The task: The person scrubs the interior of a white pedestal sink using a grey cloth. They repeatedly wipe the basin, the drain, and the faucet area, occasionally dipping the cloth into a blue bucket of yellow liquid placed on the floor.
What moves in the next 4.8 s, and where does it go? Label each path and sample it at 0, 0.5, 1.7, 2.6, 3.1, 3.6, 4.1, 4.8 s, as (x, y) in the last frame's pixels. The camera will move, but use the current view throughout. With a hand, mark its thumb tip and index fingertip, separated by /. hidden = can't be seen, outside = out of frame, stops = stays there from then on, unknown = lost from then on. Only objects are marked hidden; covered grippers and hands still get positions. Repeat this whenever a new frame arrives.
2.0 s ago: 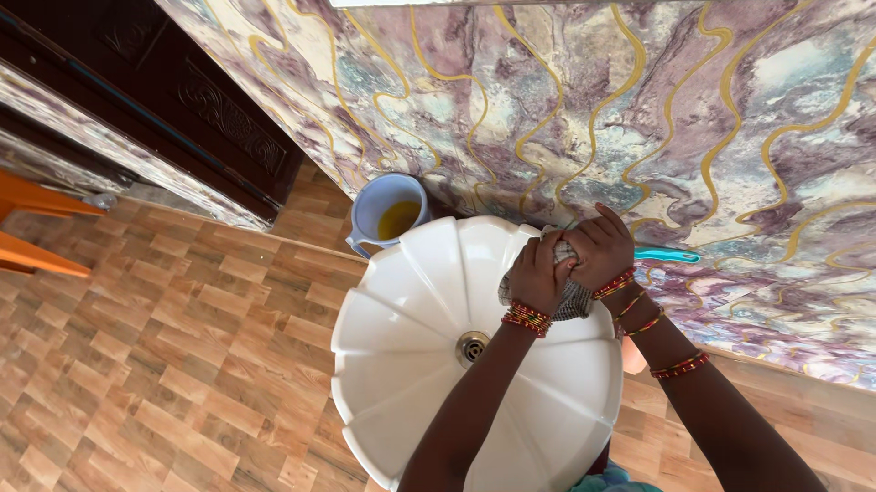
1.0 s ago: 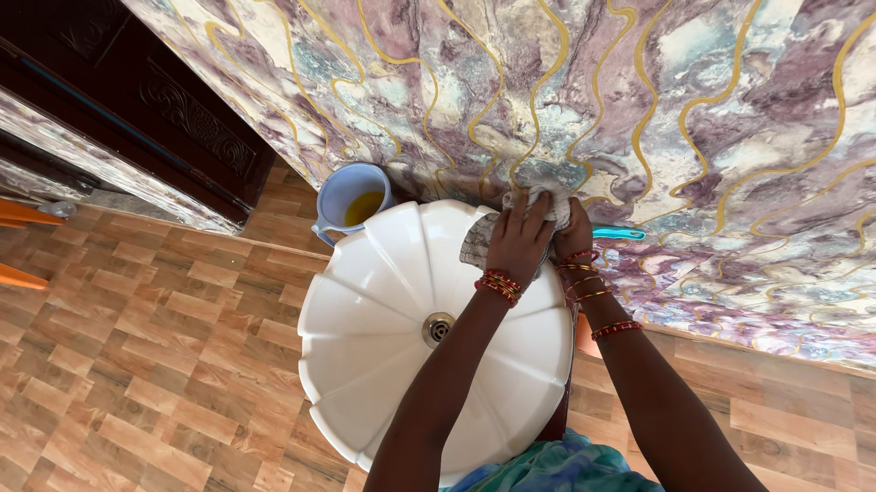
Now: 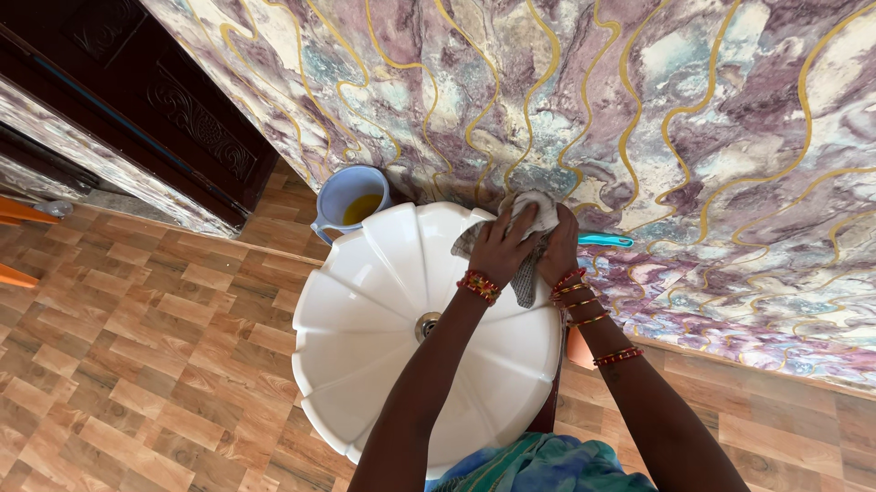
grey checked cloth: (517, 238) (509, 255) (503, 300) (490, 311) (515, 370) (502, 371) (494, 336) (491, 280)
left hand: (527, 242)/(535, 231) (497, 267)/(514, 249) (494, 337)/(495, 309) (462, 333)/(466, 319) (516, 393)/(518, 385) (523, 401)/(511, 369) (515, 368)/(500, 333) (523, 299)/(513, 268)
right hand: (536, 239)/(555, 205) (521, 275)/(534, 228) (506, 356)/(498, 310) (553, 365)/(512, 311) (534, 380)/(516, 355) (540, 411)/(512, 368) (526, 386)/(501, 336) (528, 314)/(513, 275)

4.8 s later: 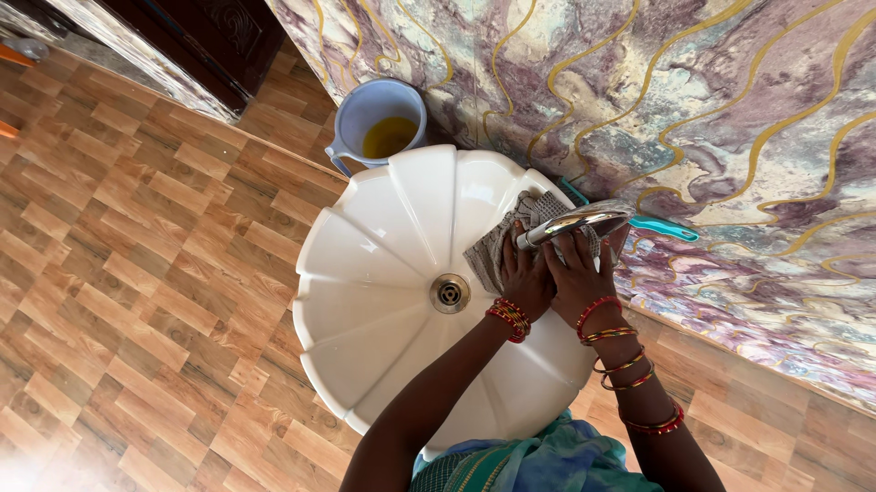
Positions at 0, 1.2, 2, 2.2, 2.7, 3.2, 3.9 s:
grey checked cloth: (520, 243) (521, 358) (506, 394) (516, 358) (497, 301) (497, 267) (490, 295)
left hand: (553, 270)/(549, 234) (509, 392)/(507, 343) (455, 356)/(456, 318) (516, 369)/(510, 348) (511, 333)/(507, 288) (513, 305)/(508, 244) (504, 332)/(498, 286)
right hand: (557, 291)/(549, 244) (569, 400)/(541, 350) (615, 409)/(577, 363) (572, 405)/(538, 361) (526, 368)/(517, 324) (522, 330)/(514, 286) (510, 363)/(513, 342)

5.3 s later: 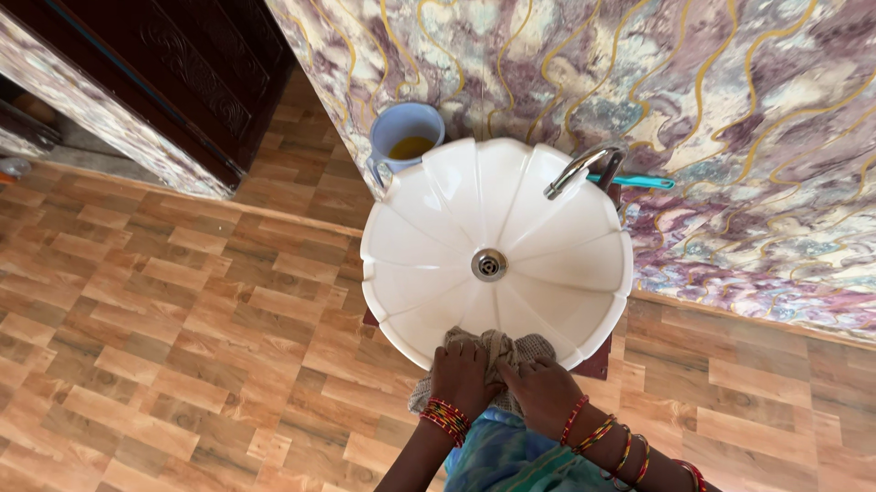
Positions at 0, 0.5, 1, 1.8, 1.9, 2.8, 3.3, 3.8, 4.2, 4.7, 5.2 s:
grey checked cloth: (490, 361) (455, 340) (420, 311) (460, 308) (465, 311) (485, 336) (474, 289) (470, 274) (475, 270) (471, 278) (489, 326)
left hand: (503, 387)/(480, 355) (462, 360)/(441, 335) (416, 306)/(409, 297) (477, 317)/(462, 281) (485, 324)/(471, 286) (497, 338)/(485, 307) (479, 296)/(476, 264) (476, 277)/(480, 247) (479, 274)/(480, 243) (481, 296)/(478, 257) (503, 350)/(492, 309)
right hand: (524, 400)/(504, 360) (475, 376)/(452, 341) (434, 337)/(418, 298) (482, 328)/(474, 293) (490, 335)/(482, 299) (509, 348)/(491, 310) (490, 311)/(482, 271) (482, 285)/(487, 254) (482, 281)/(487, 251) (482, 304)/(483, 267) (509, 357)/(498, 313)

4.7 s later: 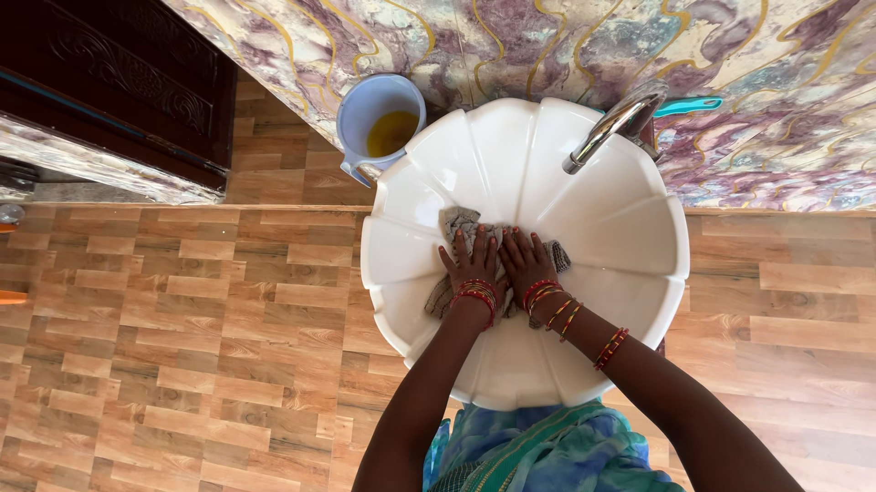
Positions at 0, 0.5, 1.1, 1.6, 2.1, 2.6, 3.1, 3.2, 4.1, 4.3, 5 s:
grey checked cloth: (490, 260) (524, 313) (587, 331) (596, 312) (578, 294) (566, 269) (552, 243) (550, 237) (532, 183) (530, 184) (526, 225)
left hand: (507, 279)/(493, 235) (547, 337)/(522, 291) (651, 373)/(604, 300) (628, 347)/(601, 270) (596, 308)/(578, 241) (582, 269)/(565, 216) (564, 244)/(558, 194) (562, 236)/(557, 187) (546, 194)/(535, 148) (542, 193)/(533, 148) (532, 234)/(519, 187)
right hand: (510, 284)/(501, 242) (555, 343)/(531, 296) (652, 365)/(620, 301) (607, 330)/(603, 277) (589, 286)/(582, 240) (572, 263)/(569, 216) (557, 239)/(566, 193) (554, 229)/(563, 186) (540, 170)/(541, 141) (537, 172)/(538, 141) (529, 229)/(523, 185)

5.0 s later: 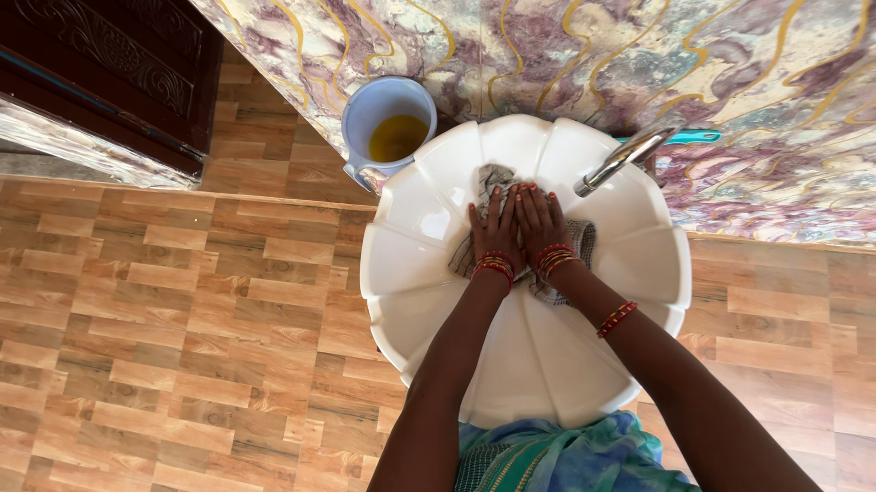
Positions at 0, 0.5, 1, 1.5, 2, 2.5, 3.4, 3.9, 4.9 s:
grey checked cloth: (520, 235) (513, 255) (522, 278) (533, 307) (511, 332) (422, 302) (445, 252) (483, 257) (586, 327)
left hand: (526, 244)/(517, 197) (523, 275)/(507, 226) (530, 303)/(513, 257) (533, 331)/(515, 286) (517, 359)/(495, 320) (403, 309)/(389, 273) (455, 252)/(434, 214) (495, 262)/(473, 224) (568, 343)/(585, 298)
right hand: (522, 239)/(520, 195) (516, 266)/(507, 222) (532, 302)/(513, 255) (532, 333)/(517, 283) (514, 359)/(498, 310) (470, 378)/(436, 329) (481, 341)/(463, 297) (505, 332)/(499, 298) (593, 383)/(580, 359)

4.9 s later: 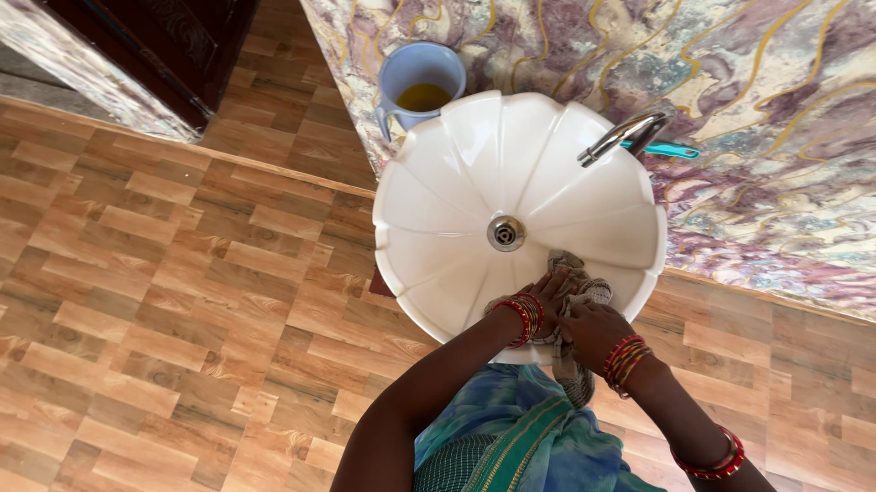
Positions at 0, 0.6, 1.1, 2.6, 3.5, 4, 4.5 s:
grey checked cloth: (575, 307) (463, 295) (465, 281) (540, 179) (549, 250) (575, 286) (619, 304)
left hand: (554, 325)/(575, 287) (475, 315)/(455, 279) (467, 291)/(451, 252) (519, 184)/(538, 151) (536, 277)/(535, 235) (559, 326)/(560, 279) (599, 344)/(609, 300)
right hand: (577, 351)/(567, 331) (499, 341)/(479, 314) (484, 327)/(476, 304) (553, 209)/(554, 187) (556, 291)/(553, 252) (580, 331)/(577, 297) (614, 351)/(619, 320)

